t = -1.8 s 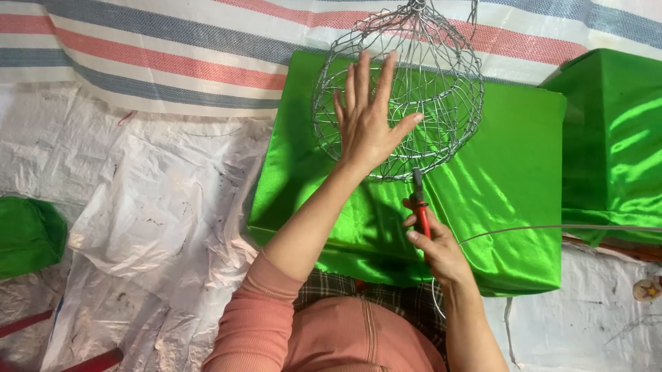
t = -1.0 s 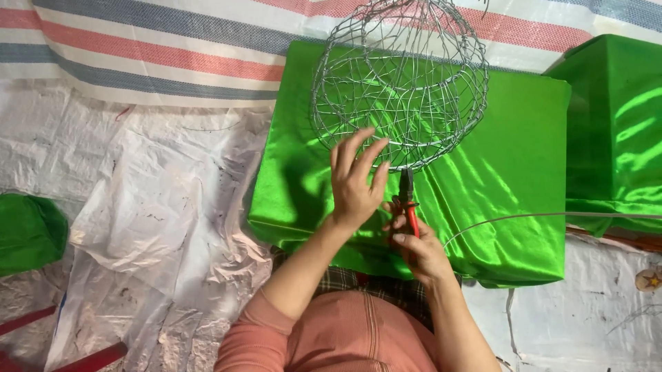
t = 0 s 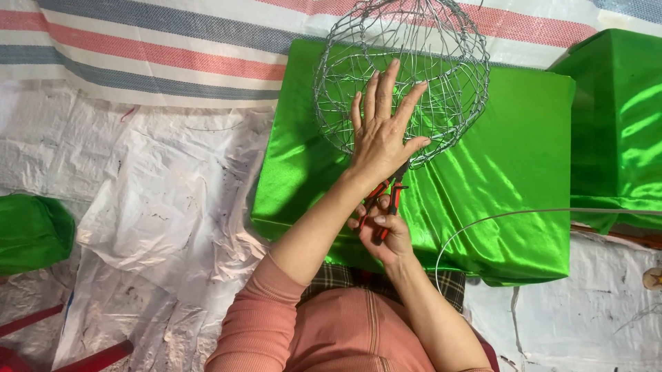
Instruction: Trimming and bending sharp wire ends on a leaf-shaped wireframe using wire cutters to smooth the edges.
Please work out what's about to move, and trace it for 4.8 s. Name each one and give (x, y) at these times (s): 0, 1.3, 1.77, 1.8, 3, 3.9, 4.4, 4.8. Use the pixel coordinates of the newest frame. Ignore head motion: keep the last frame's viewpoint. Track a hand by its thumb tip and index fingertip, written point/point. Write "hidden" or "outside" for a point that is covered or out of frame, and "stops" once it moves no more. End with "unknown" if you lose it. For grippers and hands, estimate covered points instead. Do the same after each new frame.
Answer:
red-handled wire cutters: (390, 193) (408, 208) (420, 195) (420, 195) (406, 205) (405, 196) (410, 195) (411, 208)
left hand: (428, 142)/(421, 81) (389, 139)/(390, 115) (388, 186)/(391, 171) (386, 184)/(388, 169) (416, 207)/(414, 194) (409, 202)/(397, 173) (417, 197)/(404, 164) (391, 180)/(396, 165)
right hand: (375, 221)/(384, 208) (386, 242)/(389, 217) (404, 220)/(410, 203) (405, 220)/(410, 204) (393, 245)/(396, 225) (395, 229)/(391, 209) (394, 226)/(395, 211) (397, 243)/(401, 222)

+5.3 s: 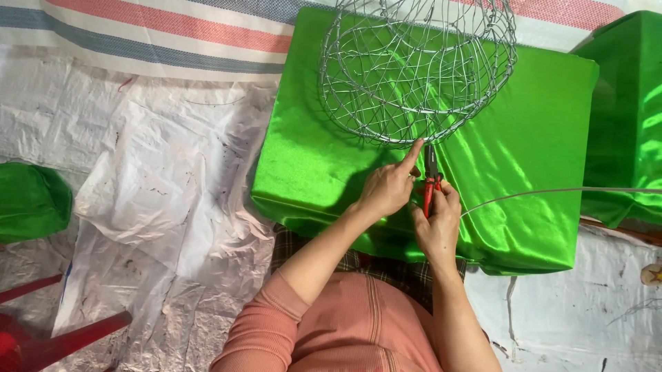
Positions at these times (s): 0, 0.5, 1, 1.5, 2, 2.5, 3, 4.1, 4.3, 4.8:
silver wire basket frame: (418, 54) (416, 54) (416, 54) (416, 54) (416, 54) (415, 54) (419, 54) (389, 61) stops
red-handled wire cutters: (431, 180) (426, 186) (423, 180) (421, 178) (422, 176) (433, 180) (437, 168) (394, 190) (385, 174) (378, 171)
left hand: (408, 181)/(420, 141) (405, 173)/(422, 136) (401, 172)/(423, 138) (408, 175)/(419, 136) (406, 195)/(420, 137) (388, 166)/(396, 151) (397, 168)/(405, 154) (346, 122)/(373, 102) (338, 128)/(351, 109) (356, 162)/(348, 135)
right hand: (412, 206)/(425, 193) (427, 225)/(427, 206) (431, 216)/(428, 203) (426, 213)/(429, 203) (428, 207)/(431, 201) (433, 209)/(430, 198) (445, 203)/(438, 192) (384, 218)/(391, 196) (382, 202)/(388, 184) (370, 201)/(376, 178)

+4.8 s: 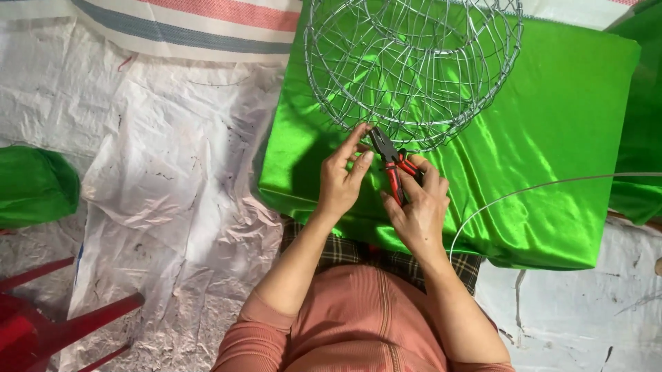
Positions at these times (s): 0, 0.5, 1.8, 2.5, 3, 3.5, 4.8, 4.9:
red-handled wire cutters: (394, 163) (394, 163) (398, 163) (396, 169) (398, 162) (408, 188) (416, 171) (416, 171)
left hand: (371, 155)/(363, 125) (372, 146)/(371, 121) (377, 155)/(377, 133) (348, 151)/(350, 140) (355, 158)/(347, 138) (364, 162)/(362, 149) (389, 147)/(396, 131) (387, 145)/(396, 131)
right hand: (384, 196)/(392, 171) (388, 193)/(393, 170) (390, 188)/(412, 165) (384, 192)/(400, 187) (393, 187)/(406, 179) (400, 213)/(403, 212) (412, 193)/(427, 187) (412, 193)/(426, 186)

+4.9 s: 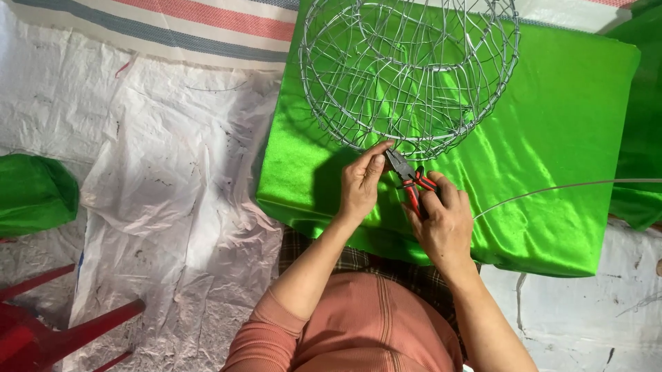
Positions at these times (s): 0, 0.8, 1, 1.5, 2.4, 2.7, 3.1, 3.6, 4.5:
red-handled wire cutters: (411, 181) (423, 200) (416, 201) (411, 191) (415, 189) (411, 187) (410, 187) (419, 198) (423, 186)
left hand: (380, 157)/(390, 143) (372, 166)/(378, 154) (374, 167)/(379, 157) (380, 169)/(385, 155) (385, 169)/(400, 148) (402, 204)/(398, 154) (388, 205)/(395, 154) (407, 162)/(410, 142) (397, 198)/(397, 167)
right hand: (406, 203)/(420, 197) (412, 229)/(417, 229) (408, 225)/(409, 224) (417, 217)/(409, 217) (433, 217)/(421, 218) (431, 211)/(419, 215) (432, 208)/(421, 213) (429, 224)/(412, 214) (445, 214)/(425, 212)

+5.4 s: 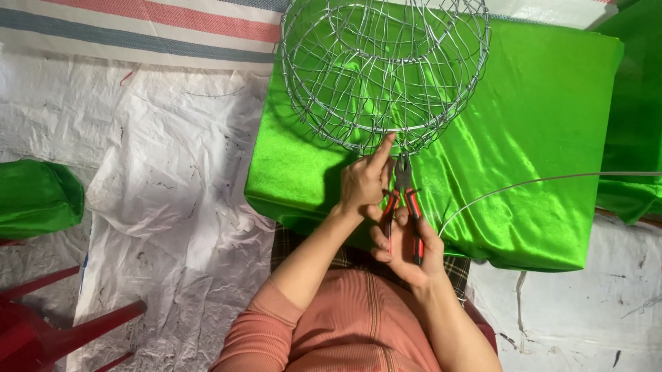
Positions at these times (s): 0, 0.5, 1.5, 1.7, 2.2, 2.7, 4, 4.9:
red-handled wire cutters: (402, 196) (400, 214) (448, 161) (438, 156) (437, 168) stops
left hand: (394, 168)/(389, 134) (402, 152)/(393, 143) (363, 163)/(361, 147) (371, 163)/(368, 143) (378, 150)/(375, 142) (374, 156)/(377, 139) (352, 158)/(354, 147) (399, 345)/(410, 342)
right hand: (425, 220)/(404, 221) (411, 232)/(395, 229) (422, 180)/(441, 177) (416, 183)/(439, 167) (389, 168)/(394, 149) (384, 172)/(392, 147) (413, 171)/(415, 157) (405, 169)/(409, 156)

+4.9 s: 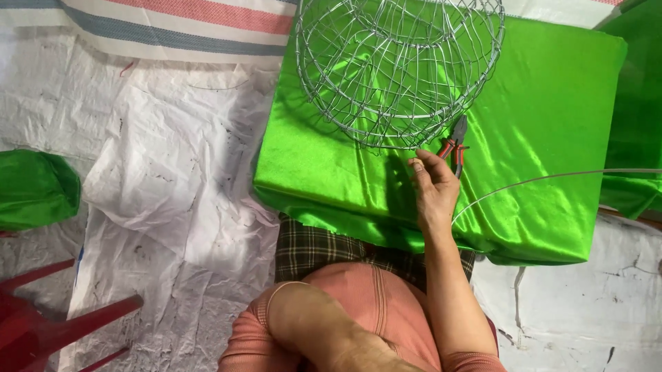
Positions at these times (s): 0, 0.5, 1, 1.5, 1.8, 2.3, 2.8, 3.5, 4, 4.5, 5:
silver wire basket frame: (399, 46) (399, 51) (398, 46) (395, 45) (396, 43) (395, 44) (388, 50) (384, 50) (384, 52) (384, 49) (385, 44)
left hand: (412, 336)/(425, 332) (433, 214)/(446, 198) (442, 117)/(419, 114) (419, 115)/(407, 121) (440, 115)/(408, 119) (433, 116)/(405, 119) (409, 112)/(380, 119) (406, 139)/(378, 134) (410, 145)/(385, 133) (391, 194)/(397, 179) (412, 146)/(401, 132)
right hand: (415, 163)/(420, 150) (429, 149)/(439, 132) (456, 114)/(462, 102) (443, 102)/(441, 102) (452, 101)/(447, 98) (447, 109)/(444, 97) (412, 174)/(412, 160) (403, 173)/(410, 152) (393, 170)/(402, 150) (422, 160)/(422, 151) (419, 125)/(418, 114)

